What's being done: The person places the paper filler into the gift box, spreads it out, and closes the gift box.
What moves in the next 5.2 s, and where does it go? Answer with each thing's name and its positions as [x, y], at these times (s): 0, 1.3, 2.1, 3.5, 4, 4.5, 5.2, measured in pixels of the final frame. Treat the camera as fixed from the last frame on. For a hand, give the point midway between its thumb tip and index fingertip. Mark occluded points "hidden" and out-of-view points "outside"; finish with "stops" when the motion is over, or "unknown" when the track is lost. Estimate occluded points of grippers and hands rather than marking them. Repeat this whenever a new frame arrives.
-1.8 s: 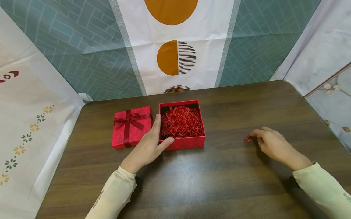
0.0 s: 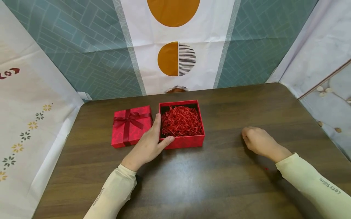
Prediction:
right hand: [246, 138] [202, 107] [252, 139] [247, 146] [235, 133] [201, 125] [218, 131]

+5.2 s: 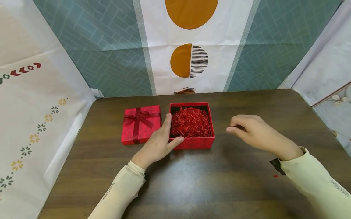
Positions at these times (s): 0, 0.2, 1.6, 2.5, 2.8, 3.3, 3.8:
right hand: [230, 133] [248, 141] [266, 166] [219, 128] [207, 125] [203, 125] [206, 123]

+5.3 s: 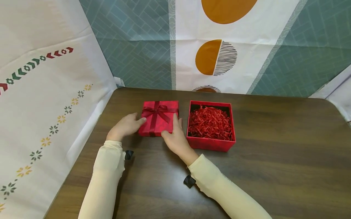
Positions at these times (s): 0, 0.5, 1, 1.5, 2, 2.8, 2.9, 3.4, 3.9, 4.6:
red gift box lid with ribbon bow: [159, 117] [158, 115] [158, 107] [165, 97] [182, 97] [212, 115] [213, 116] [213, 116] [214, 117] [213, 120]
left hand: [139, 116] [142, 116] [139, 107] [146, 101] [163, 107] [190, 124] [192, 125] stops
right hand: [168, 122] [163, 123] [163, 119] [174, 110] [194, 111] [225, 129] [225, 131] [226, 131] [226, 133] [224, 134]

